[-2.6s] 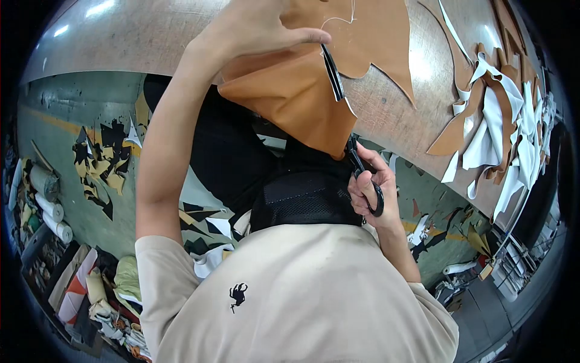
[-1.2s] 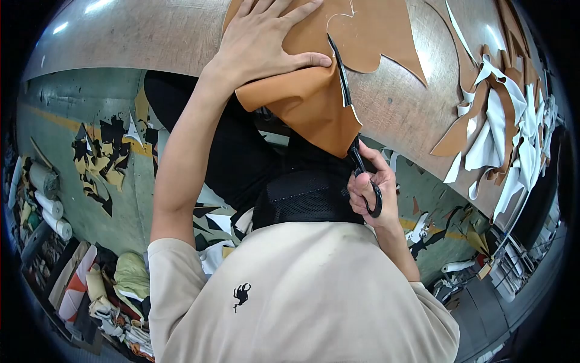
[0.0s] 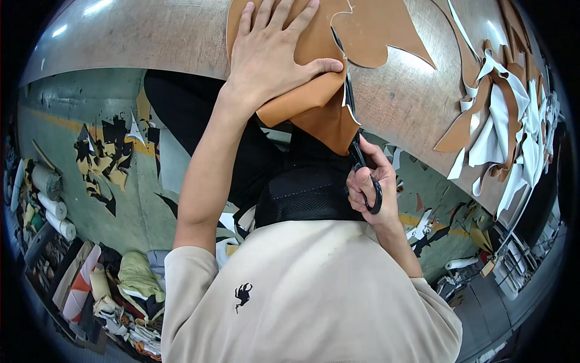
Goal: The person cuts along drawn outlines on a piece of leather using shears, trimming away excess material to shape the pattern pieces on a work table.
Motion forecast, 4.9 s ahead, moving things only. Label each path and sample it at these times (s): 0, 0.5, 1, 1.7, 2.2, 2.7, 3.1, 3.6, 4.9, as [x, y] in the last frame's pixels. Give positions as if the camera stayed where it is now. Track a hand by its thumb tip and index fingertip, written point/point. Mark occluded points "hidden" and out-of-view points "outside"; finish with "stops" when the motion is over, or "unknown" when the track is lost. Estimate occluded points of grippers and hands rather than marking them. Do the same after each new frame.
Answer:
black shears: [354, 143] [352, 137] [355, 141] [356, 128] [354, 131] stops
tan leather offcut with rounded lobe: hidden [381, 24] [384, 23] hidden hidden hidden hidden [368, 10] hidden

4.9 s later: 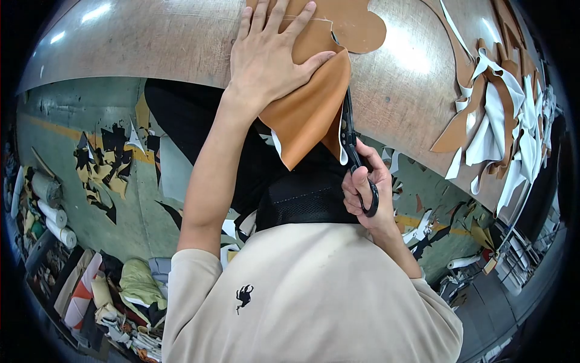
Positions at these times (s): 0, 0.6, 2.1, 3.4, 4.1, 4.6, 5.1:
black shears: [349, 136] [348, 138] [354, 131] [378, 120] [376, 105] [371, 102] [370, 102]
C-shaped tan leather piece: hidden [310, 98] [302, 102] [270, 93] [272, 98] [269, 101] [268, 102]
tan leather offcut with rounded lobe: hidden [342, 13] [336, 8] [324, 17] [321, 21] stops
right hand: [358, 168]/[351, 140] [358, 164]/[347, 138] [366, 160]/[356, 135] [395, 164]/[389, 123] [407, 145]/[389, 108] [401, 141]/[384, 104] [400, 141]/[383, 107]

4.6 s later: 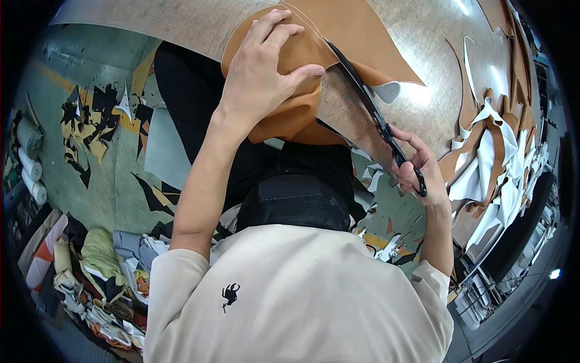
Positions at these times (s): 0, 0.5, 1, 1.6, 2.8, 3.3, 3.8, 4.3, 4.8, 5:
black shears: [381, 123] [380, 123] [379, 124] [377, 114] [372, 106] [369, 95] [371, 93] [365, 85] [363, 79] [363, 80]
tan leather offcut with rounded lobe: [358, 38] [358, 39] [357, 41] [359, 38] [360, 38] [353, 30] [349, 28] [346, 24] [340, 20] [340, 20]
right hand: [403, 167]/[390, 128] [401, 166]/[388, 130] [399, 168]/[389, 131] [398, 157]/[386, 120] [390, 149]/[383, 115] [386, 139]/[380, 103] [388, 136]/[383, 101] [382, 128]/[379, 93] [380, 117]/[376, 83] [381, 118]/[376, 85]

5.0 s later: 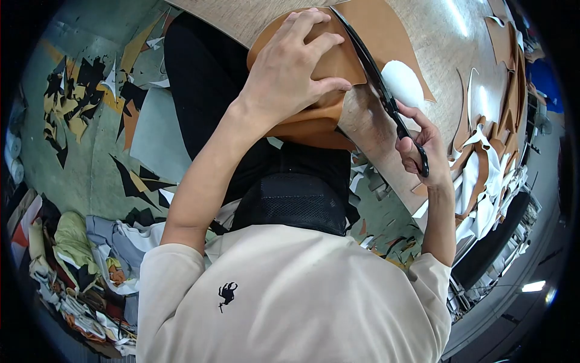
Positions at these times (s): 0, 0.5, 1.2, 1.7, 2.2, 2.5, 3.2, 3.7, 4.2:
black shears: [387, 98] [393, 94] [396, 86] [403, 81] [408, 74] [438, 74] [468, 67] [480, 84] [478, 79]
C-shaped tan leather piece: [314, 98] [304, 99] [299, 75] [297, 73] [295, 70] [298, 69] [287, 63] outside outside
tan leather offcut with rounded lobe: [385, 39] [384, 37] [380, 31] [381, 25] [383, 19] [406, 32] [466, 66] [473, 81] [470, 69]
left hand: [348, 85]/[340, 38] [336, 85]/[334, 35] [317, 87]/[327, 38] unknown
right hand: [403, 139]/[394, 104] [411, 134]/[400, 97] [424, 127]/[405, 92] [432, 120]/[412, 86] [437, 113]/[414, 75] [450, 121]/[438, 72] [448, 90]/[466, 80] [462, 95]/[476, 92] [460, 92]/[475, 91]

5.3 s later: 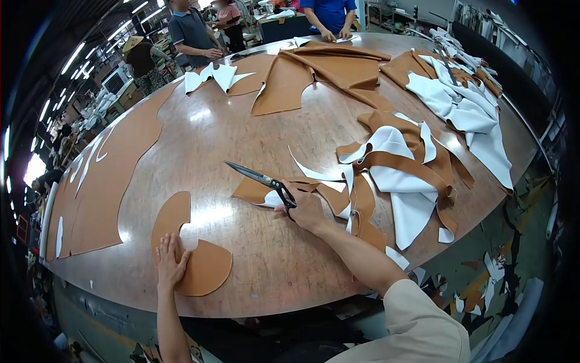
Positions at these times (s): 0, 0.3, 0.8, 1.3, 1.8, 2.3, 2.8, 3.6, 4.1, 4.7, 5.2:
black shears: [270, 182] [270, 183] [269, 185] [263, 238] [241, 203] [229, 199] [240, 178] [256, 145] [210, 240] [257, 191] [260, 190]
tan leather offcut with rounded lobe: [259, 192] [260, 193] [259, 194] [258, 252] [232, 224] [226, 219] [239, 208] [262, 201] [224, 290] [190, 276] [312, 269]
left hand: [187, 252]/[172, 235] [204, 262]/[185, 245] unknown
right hand: [276, 209]/[287, 182] [278, 209]/[287, 182] [277, 210]/[285, 182] [286, 256]/[276, 230] [260, 223]/[249, 200] [252, 213]/[242, 198] [252, 203]/[248, 184] [267, 188]/[265, 156] [239, 272]/[219, 232] [265, 209]/[262, 186] [265, 207]/[264, 184]

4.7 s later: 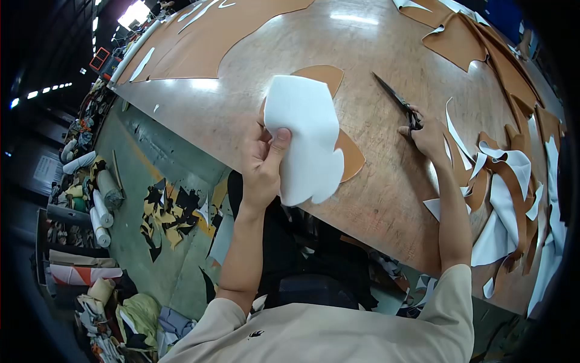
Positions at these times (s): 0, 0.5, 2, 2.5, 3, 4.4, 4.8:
tan leather offcut with rounded lobe: [306, 136] [395, 215] [370, 224] [173, 166] [192, 208] stops
left hand: [285, 125]/[286, 110] [371, 239]/[390, 222] [356, 250]/[371, 243] [169, 184]/[155, 181] [225, 325]/[331, 267] [429, 170]/[411, 168] [429, 168]/[412, 167]

